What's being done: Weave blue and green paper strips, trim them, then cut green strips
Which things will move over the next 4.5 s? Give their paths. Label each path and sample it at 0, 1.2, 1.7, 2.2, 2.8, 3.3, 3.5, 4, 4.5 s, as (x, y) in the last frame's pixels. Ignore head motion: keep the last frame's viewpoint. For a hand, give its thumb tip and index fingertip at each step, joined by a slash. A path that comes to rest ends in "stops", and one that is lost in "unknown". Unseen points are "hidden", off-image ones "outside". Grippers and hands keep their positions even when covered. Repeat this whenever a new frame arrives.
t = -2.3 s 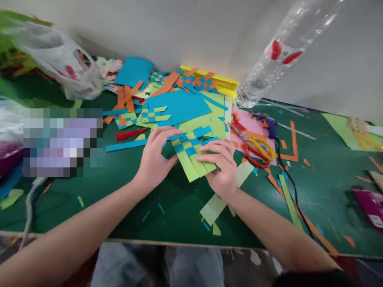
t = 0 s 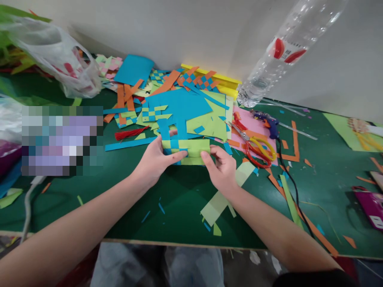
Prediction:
left hand: (188, 153)/(180, 133) (189, 152)/(178, 138) (188, 154)/(178, 139) (188, 152)/(176, 142) (188, 152)/(176, 143) (188, 152)/(174, 143) (188, 153)/(175, 143) (188, 152)/(176, 143) (188, 152)/(179, 143)
right hand: (203, 153)/(206, 162) (197, 158)/(198, 162) (197, 158)/(194, 163) (195, 159)/(192, 159) (194, 159)/(192, 157) (193, 161)/(190, 156) (193, 162)/(190, 156) (193, 160)/(192, 157) (212, 150)/(205, 154)

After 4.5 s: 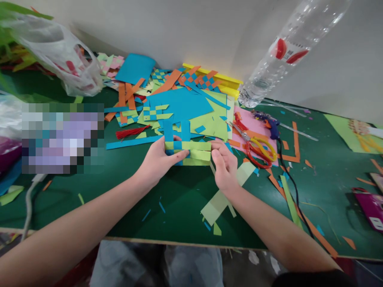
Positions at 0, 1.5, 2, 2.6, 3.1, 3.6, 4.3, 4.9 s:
left hand: (189, 152)/(180, 142) (189, 152)/(179, 142) (189, 153)/(179, 143) (188, 152)/(179, 145) (190, 152)/(178, 145) (190, 153)/(179, 145) (192, 153)/(184, 146) (194, 155)/(182, 150)
right hand: (214, 150)/(207, 153) (205, 154)/(210, 155) (196, 159)/(195, 155) (195, 159)/(192, 157) (197, 158)/(194, 154) (195, 158)/(195, 153) (197, 156)/(197, 159) (193, 158)/(195, 164)

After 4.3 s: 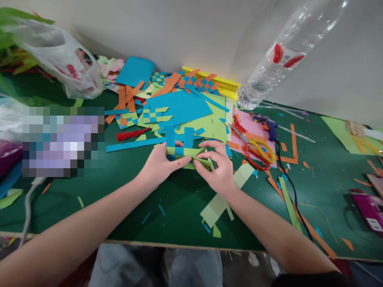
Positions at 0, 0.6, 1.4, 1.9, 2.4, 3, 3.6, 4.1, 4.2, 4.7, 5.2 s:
right hand: (197, 158)/(197, 161) (193, 160)/(194, 166) (198, 156)/(198, 160) (198, 157)/(199, 162) (200, 157)/(200, 165) (200, 155)/(208, 170) (200, 156)/(201, 166) (199, 157)/(200, 165) (199, 158)/(198, 165) (194, 164)/(189, 163) (187, 167)/(186, 160)

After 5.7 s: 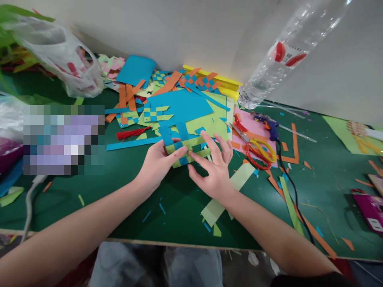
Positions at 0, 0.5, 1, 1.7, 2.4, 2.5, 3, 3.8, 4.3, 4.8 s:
blue and green woven paper piece: (184, 147) (186, 148) (189, 152) (190, 152) (193, 152) (193, 152) (194, 152) (192, 150) (191, 147) (181, 141)
left hand: (186, 146)/(181, 141) (190, 151)/(182, 142) (193, 156)/(186, 146) (194, 156)/(187, 144) (192, 157)/(186, 154) (192, 156)/(185, 155) (192, 156)/(183, 155) (191, 152)/(186, 150) (193, 155)/(189, 142) (185, 146)/(180, 142)
right hand: (191, 163)/(188, 155) (199, 154)/(201, 151) (194, 159)/(193, 159) (194, 158)/(193, 159) (194, 160)/(193, 153) (195, 160)/(193, 154) (193, 159)/(192, 155) (195, 158)/(194, 156) (198, 152)/(200, 150) (245, 131)/(242, 129)

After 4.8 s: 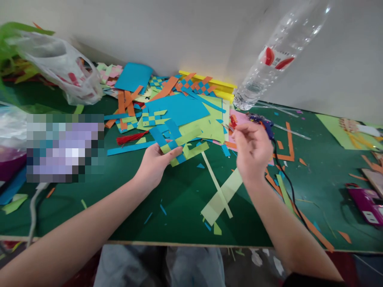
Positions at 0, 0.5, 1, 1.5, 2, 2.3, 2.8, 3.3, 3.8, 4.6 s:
blue and green woven paper piece: (179, 143) (172, 143) (171, 139) (170, 139) (172, 141) (176, 146) (175, 146) (174, 144) (175, 143) (176, 148)
scissors with red and yellow handles: (246, 142) (246, 142) (245, 140) (230, 139) (210, 151) (209, 151) (209, 150) (208, 150) (215, 146) (207, 151)
left hand: (183, 147)/(178, 144) (174, 138)/(170, 137) (175, 138)/(172, 135) (178, 140)/(175, 135) (183, 144)/(181, 144) (189, 150)/(186, 142) (189, 150)/(184, 140) (187, 150)/(184, 140) (182, 143)/(180, 140) (187, 150)/(185, 146)
right hand: (239, 132)/(236, 129) (248, 150)/(256, 148) (248, 150)/(256, 142) (225, 155)/(235, 136) (211, 163)/(217, 147) (210, 164)/(216, 147) (212, 162)/(216, 146) (213, 161)/(216, 147) (213, 160)/(222, 142) (210, 164)/(217, 147)

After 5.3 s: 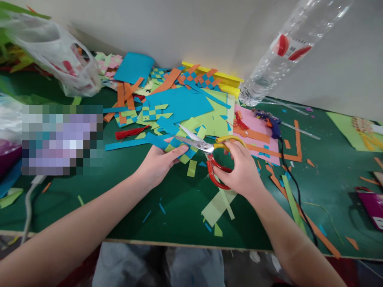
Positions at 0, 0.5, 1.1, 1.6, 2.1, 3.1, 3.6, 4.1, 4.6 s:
blue and green woven paper piece: (178, 145) (178, 145) (178, 140) (176, 138) (174, 156) (173, 162) (171, 162) (169, 163) (169, 165)
scissors with red and yellow handles: (211, 149) (211, 149) (220, 143) (237, 135) (231, 145) (221, 156) (225, 154) stops
left hand: (189, 146)/(187, 143) (188, 145)/(186, 141) (185, 142)/(182, 138) (184, 143)/(180, 140) (179, 155)/(181, 154) (176, 160)/(180, 157) (174, 157)/(178, 158) (169, 161)/(176, 163) (169, 164)/(177, 164)
right hand: (214, 163)/(220, 144) (215, 162)/(218, 145) (222, 156)/(226, 142) (227, 150)/(238, 132) (233, 154)/(243, 134) (226, 161)/(232, 144) (230, 160)/(236, 141) (232, 158)/(235, 140) (231, 160)/(233, 144)

